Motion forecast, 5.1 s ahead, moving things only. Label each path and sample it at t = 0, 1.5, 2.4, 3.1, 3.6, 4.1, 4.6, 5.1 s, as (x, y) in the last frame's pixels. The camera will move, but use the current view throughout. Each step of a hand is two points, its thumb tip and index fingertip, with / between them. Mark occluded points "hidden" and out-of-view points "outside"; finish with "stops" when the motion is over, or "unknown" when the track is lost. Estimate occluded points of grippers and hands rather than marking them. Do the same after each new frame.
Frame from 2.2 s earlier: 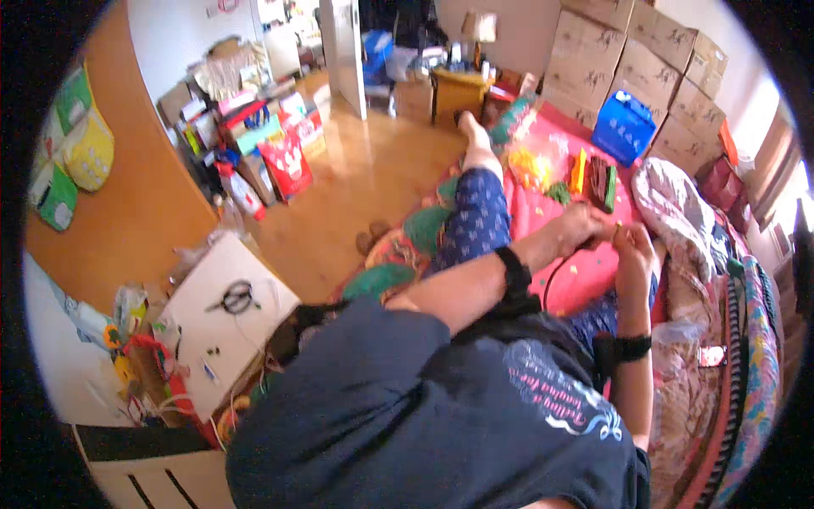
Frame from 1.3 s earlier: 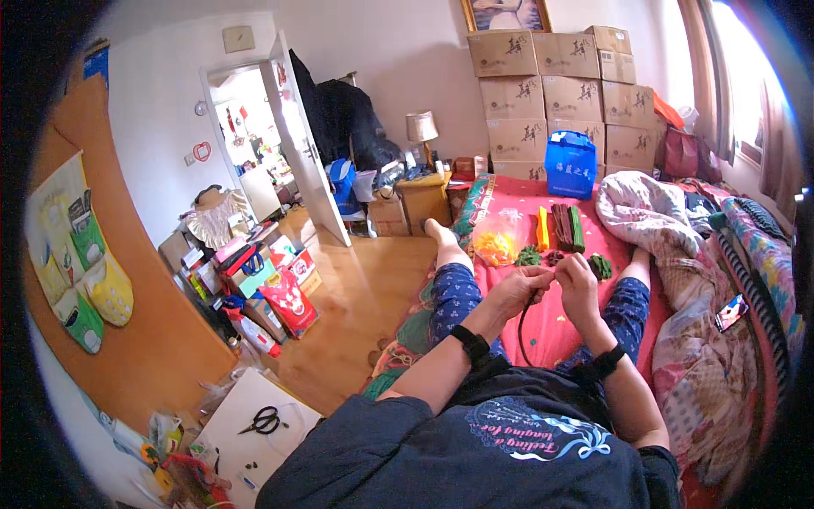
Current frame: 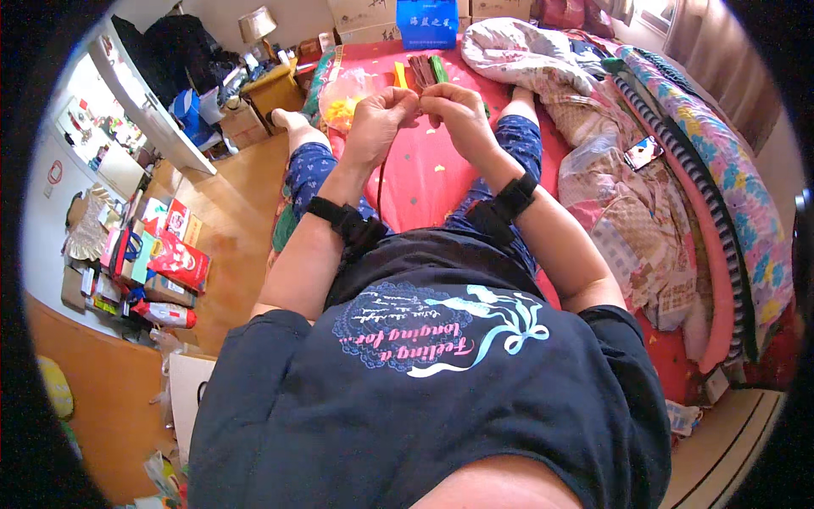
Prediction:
brown pipe cleaner: (384, 163) (405, 139) (377, 153) (415, 91) (418, 137) (422, 86) (427, 86) (420, 127)
left hand: (413, 97)/(418, 99) (414, 98)/(423, 100) (417, 91)/(417, 90) (416, 92)/(415, 89) (424, 91)/(427, 88) (420, 84)/(420, 84) (424, 88)/(423, 90) (422, 83)/(428, 78)
right hand: (423, 101)/(419, 101) (430, 96)/(428, 93) (423, 91)/(424, 89) (418, 95)/(426, 92) (434, 89)/(431, 90) (434, 81)/(425, 80) (433, 83)/(437, 86) (435, 81)/(427, 80)

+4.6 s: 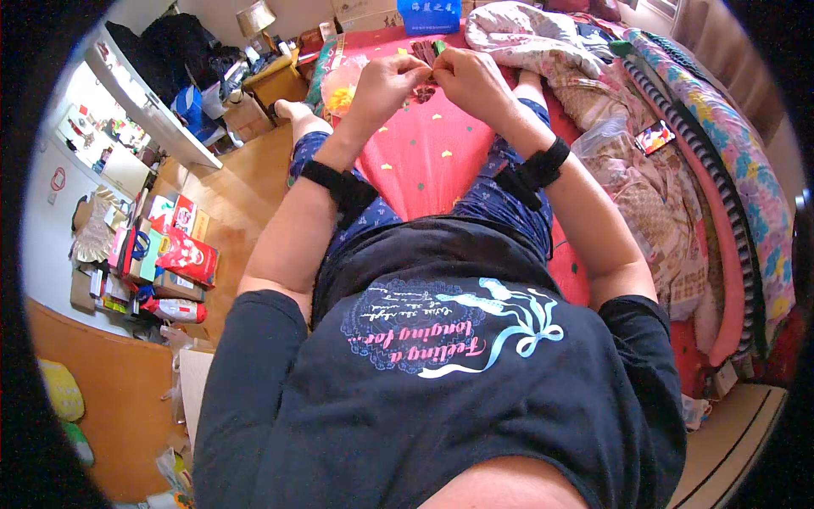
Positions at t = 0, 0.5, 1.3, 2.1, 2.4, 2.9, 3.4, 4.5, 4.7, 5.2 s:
brown pipe cleaner: (430, 70) (424, 112) (418, 75) (454, 49) (431, 99) (433, 110) (442, 107) (425, 95) (425, 119) (418, 107)
left hand: (428, 72)/(426, 74) (425, 67)/(431, 61) (417, 67)/(415, 71) (449, 49)/(456, 48) (447, 60)/(449, 62) (454, 83)/(454, 89) (449, 69)/(456, 66) (424, 97)/(425, 99) (421, 120)/(421, 120) (414, 106)/(414, 108)
right hand: (436, 67)/(441, 70) (438, 64)/(430, 64) (431, 66)/(428, 65) (461, 50)/(454, 50) (460, 61)/(454, 60) (465, 91)/(464, 90) (468, 70)/(467, 67) (430, 96)/(428, 96) (429, 118)/(429, 117) (423, 109)/(423, 104)

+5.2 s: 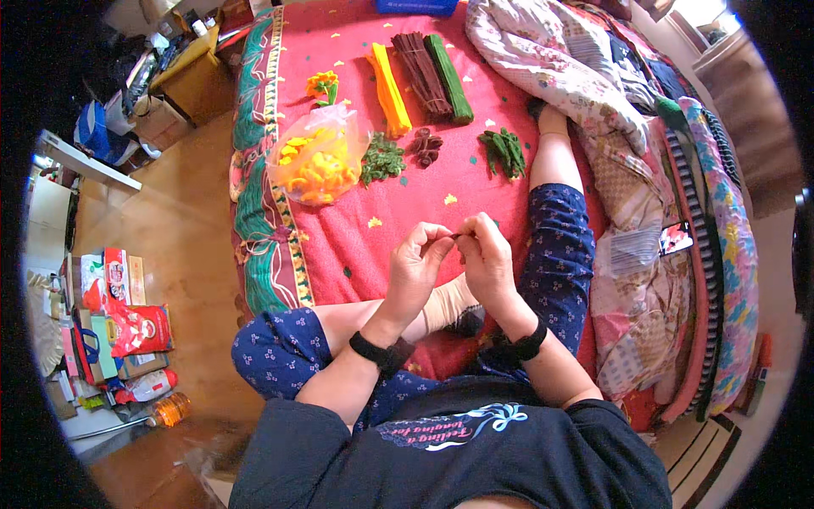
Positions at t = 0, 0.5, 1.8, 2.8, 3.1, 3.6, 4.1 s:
brown pipe cleaner: (455, 237) (445, 243) (431, 216) (407, 239) (491, 244) (596, 321) (586, 307)
left hand: (450, 238)/(449, 239) (440, 244)/(436, 242) (422, 218)/(427, 214) (428, 203)/(430, 200) (483, 250)/(480, 241) (581, 329)/(590, 327) (572, 321)/(576, 311)
right hand: (461, 237)/(463, 231) (454, 244)/(456, 244) (437, 221)/(437, 217) (443, 200)/(441, 203) (508, 240)/(507, 233) (599, 321)/(600, 314) (591, 308)/(589, 307)

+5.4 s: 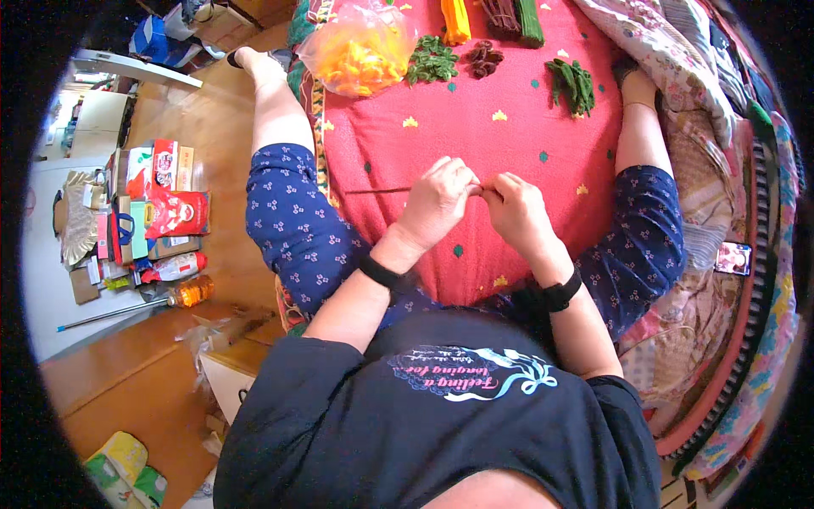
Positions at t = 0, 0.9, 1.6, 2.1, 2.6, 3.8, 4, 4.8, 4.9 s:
brown pipe cleaner: (478, 190) (473, 180) (478, 164) (455, 174) (461, 161) (458, 163) (460, 160) (457, 169) (459, 161)
left hand: (474, 187)/(471, 185) (466, 181)/(464, 178) (474, 168)/(479, 168) (448, 174)/(445, 175) (449, 162)/(458, 163) (449, 165)/(451, 162) (452, 162)/(455, 160) (451, 169)/(452, 170) (452, 163)/(456, 163)
right hand: (487, 188)/(489, 183) (482, 183)/(484, 182) (486, 166)/(484, 162) (459, 183)/(464, 180) (470, 165)/(470, 168) (470, 172)/(474, 170) (472, 164)/(474, 165) (467, 176)/(468, 175) (470, 170)/(470, 169)

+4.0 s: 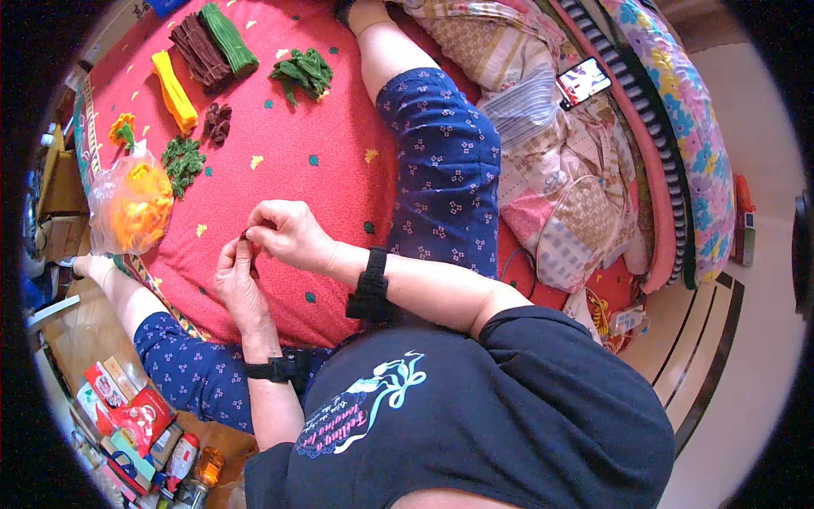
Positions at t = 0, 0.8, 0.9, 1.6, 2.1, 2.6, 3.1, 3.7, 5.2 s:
left hand: (242, 241)/(245, 236) (243, 249)/(246, 249) (240, 244)/(244, 240) (240, 252)/(243, 257) (238, 251)/(240, 250) (237, 244)/(240, 238) (237, 239)/(244, 231) (240, 246)/(244, 248) (246, 248)/(247, 247)
right hand: (252, 233)/(255, 231) (257, 245)/(258, 243) (253, 240)/(252, 238) (256, 252)/(256, 242) (253, 250)/(256, 248) (250, 237)/(253, 235) (245, 228)/(244, 230) (251, 246)/(252, 241) (265, 248)/(265, 244)

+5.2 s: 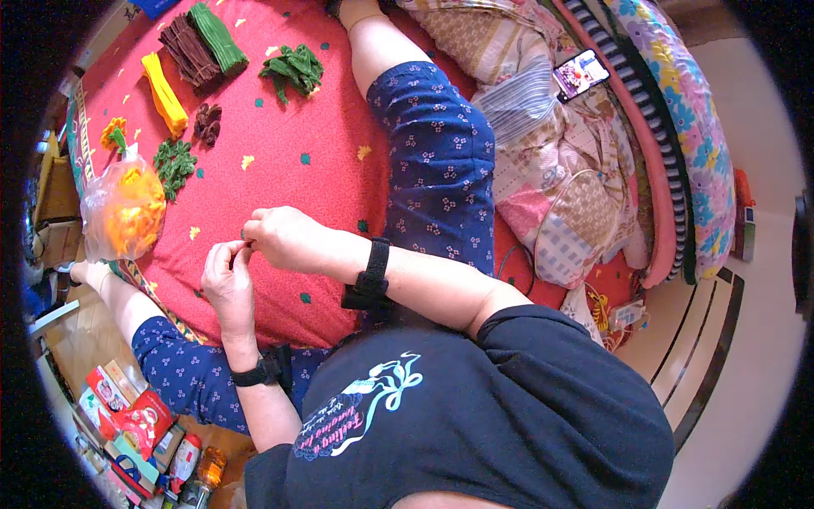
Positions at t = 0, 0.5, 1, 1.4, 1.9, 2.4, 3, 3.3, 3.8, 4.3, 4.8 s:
brown pipe cleaner: (248, 243) (236, 234) (236, 241) (247, 246) (236, 235) (237, 232) (236, 239) (235, 235) (248, 243) (251, 221) (254, 231)
left hand: (240, 248)/(241, 246) (234, 240)/(239, 233) (230, 244)/(235, 244) (242, 250)/(240, 250) (234, 238)/(239, 233) (238, 240)/(243, 234) (238, 243)/(238, 241) (233, 239)/(237, 232) (245, 246)/(244, 249) (244, 230)/(249, 223) (246, 235)/(247, 231)
right hand: (259, 248)/(259, 243) (248, 229)/(246, 226) (244, 239)/(242, 232) (256, 247)/(259, 244) (247, 231)/(248, 228) (246, 228)/(246, 228) (248, 242)/(249, 237) (246, 230)/(247, 227) (256, 245)/(255, 239) (257, 221)/(255, 218) (259, 209)/(253, 203)

